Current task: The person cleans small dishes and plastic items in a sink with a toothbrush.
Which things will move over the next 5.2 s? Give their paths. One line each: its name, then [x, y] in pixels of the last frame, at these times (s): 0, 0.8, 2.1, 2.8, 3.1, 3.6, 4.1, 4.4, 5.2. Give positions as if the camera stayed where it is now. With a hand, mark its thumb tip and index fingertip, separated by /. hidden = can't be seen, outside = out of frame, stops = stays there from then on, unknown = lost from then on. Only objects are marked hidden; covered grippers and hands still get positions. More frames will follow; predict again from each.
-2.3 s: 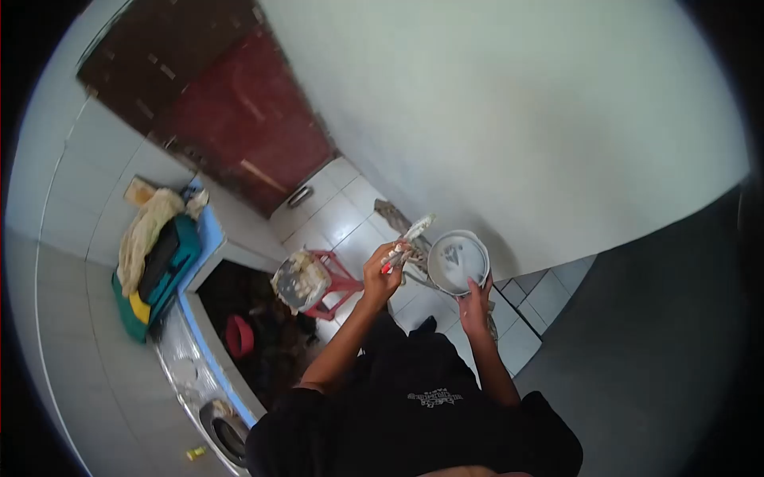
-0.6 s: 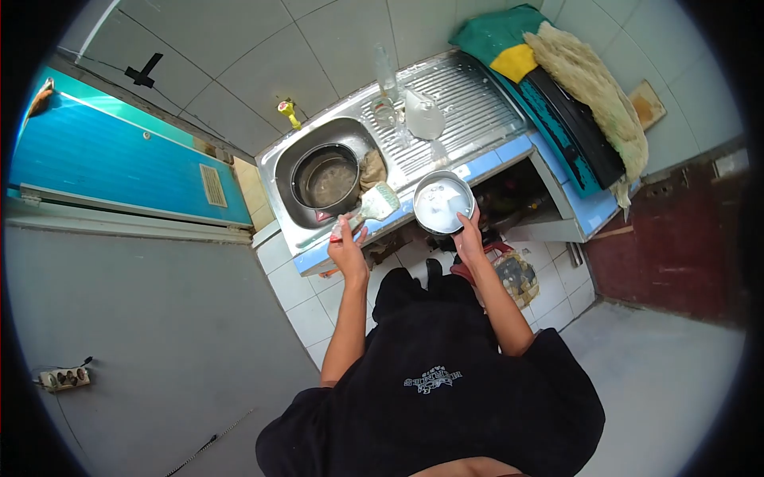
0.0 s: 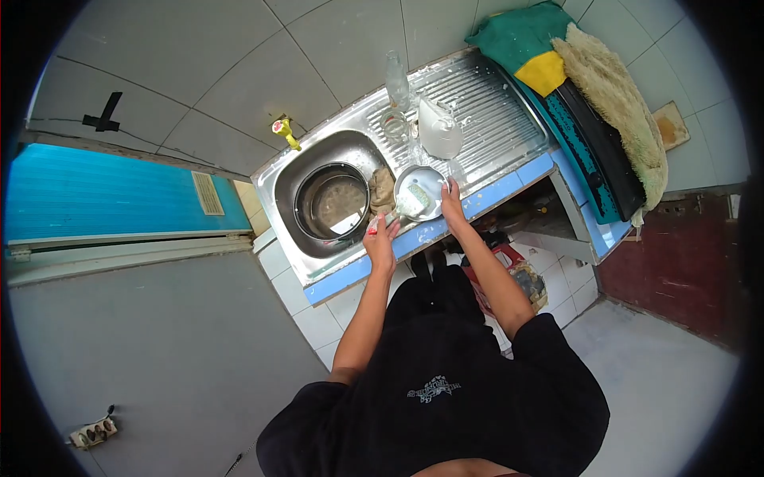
paintbrush with red-tipped handle: [400, 210] [415, 203] stops
knotted plastic bag of white paint: [438, 131] [438, 131] [457, 131] [480, 221] [478, 227] [476, 227] [474, 221] stops
left hand: [381, 215]/[385, 213] [404, 201]/[405, 199] [415, 204]/[394, 188] [491, 220]/[477, 183] [468, 206]/[465, 195] [446, 193]/[462, 191] [438, 190]/[462, 190] unknown
right hand: [443, 184]/[450, 176] [455, 134]/[464, 123] [470, 108]/[470, 106] [470, 179]/[470, 177] [449, 184]/[451, 184] [440, 183]/[446, 182] [438, 189]/[445, 183] stops

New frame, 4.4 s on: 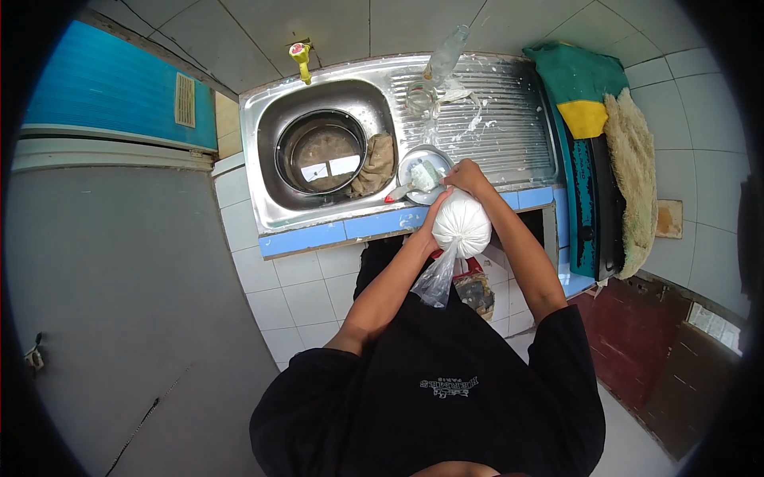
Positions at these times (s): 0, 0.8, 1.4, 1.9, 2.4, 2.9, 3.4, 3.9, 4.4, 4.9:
knotted plastic bag of white paint: [462, 223] [462, 223] [464, 224] [460, 230] [458, 233] [460, 233] [461, 235] [460, 238] [459, 244] [458, 247]
right hand: [440, 183]/[451, 179] [444, 182]/[453, 178] [446, 181]/[455, 177] [445, 184]/[455, 180] [442, 186]/[454, 181] [443, 190]/[457, 183] [444, 188]/[457, 187] [444, 190]/[456, 188] [446, 191]/[456, 194] [447, 194]/[456, 200]

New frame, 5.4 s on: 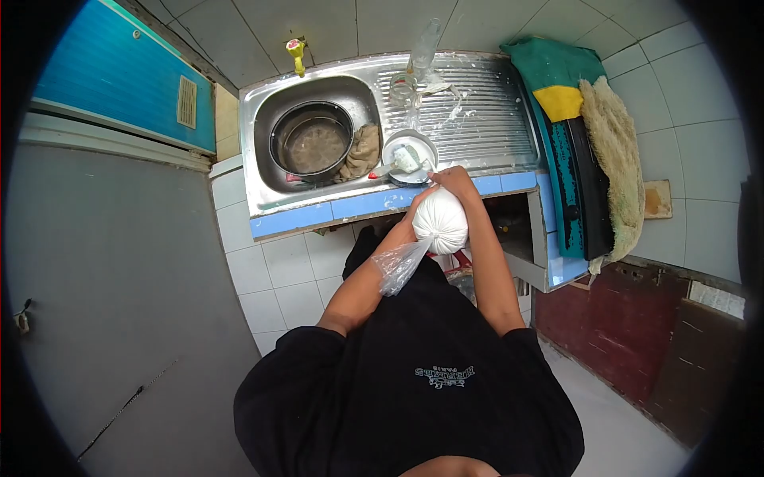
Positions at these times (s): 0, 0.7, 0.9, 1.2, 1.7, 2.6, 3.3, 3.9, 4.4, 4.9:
right hand: [428, 174]/[437, 183] [425, 173]/[437, 183] [426, 174]/[436, 184] [427, 174]/[435, 184] [425, 174]/[435, 183] [425, 176]/[436, 183] [428, 176]/[436, 182] [429, 173]/[436, 178] [431, 167]/[432, 171] [430, 161]/[429, 164]

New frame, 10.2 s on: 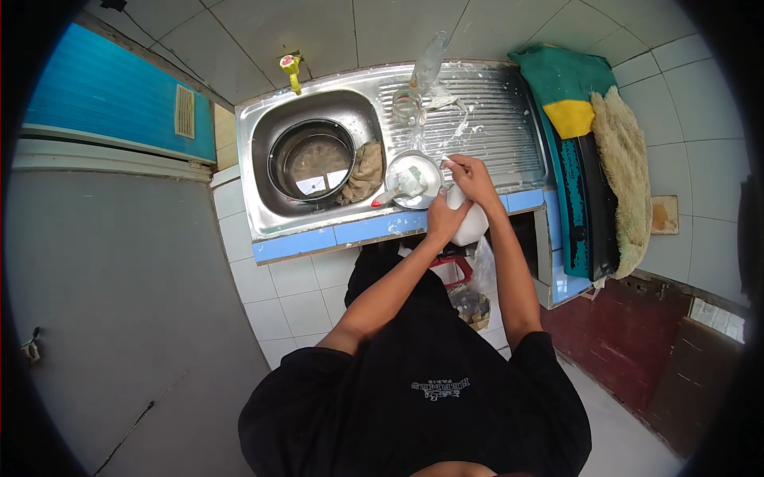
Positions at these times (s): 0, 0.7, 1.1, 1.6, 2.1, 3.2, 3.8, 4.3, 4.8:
knotted plastic bag of white paint: [467, 217] [457, 130] [451, 132] [449, 136] [447, 132] [453, 134] stops
clear glass mug: [407, 107] [407, 107] [407, 107] [407, 107] [407, 107] [410, 101] [447, 159] [457, 177] [454, 176]
left hand: [472, 200]/[453, 192] [471, 123]/[447, 113] [467, 147]/[457, 128] [461, 145]/[455, 122] [429, 139]/[420, 126] [338, 168]/[336, 163] [380, 196]/[364, 189] [386, 194]/[380, 196] [381, 195]/[377, 198]
right hand: [448, 163]/[443, 167] [475, 98]/[467, 101] [472, 109]/[465, 109] [470, 139]/[470, 134] [455, 138]/[462, 128] [408, 115]/[403, 120] [450, 182]/[446, 182] [460, 197]/[457, 198] [460, 200]/[462, 195]

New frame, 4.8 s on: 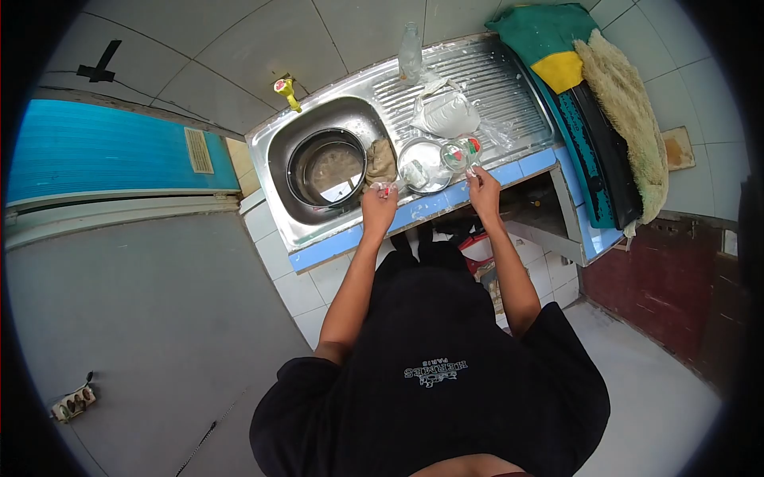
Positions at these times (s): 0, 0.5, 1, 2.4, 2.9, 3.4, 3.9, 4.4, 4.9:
small round metal bowl: [426, 166] [426, 166] [426, 166] [426, 166] [426, 166] [428, 181] [433, 196] stops
paintbrush with red-tipped handle: [406, 178] [403, 180] [402, 181] [402, 177] [402, 176] [405, 180] [420, 196] [440, 200] [438, 195]
clear glass mug: [460, 154] [457, 151] [454, 152] [394, 98] stops
left hand: [395, 186]/[392, 189] [393, 189]/[389, 189] [392, 190]/[388, 190] [392, 181]/[388, 182] [395, 178]/[396, 180] [403, 181]/[398, 178] [422, 201]/[415, 197] [437, 206]/[441, 200] [431, 201]/[436, 194]
right hand: [471, 175]/[472, 169] [466, 171]/[466, 166] [464, 171]/[464, 168] [396, 109]/[398, 112] [450, 175]/[462, 170] [448, 197]/[447, 189] [452, 213]/[452, 202] stops

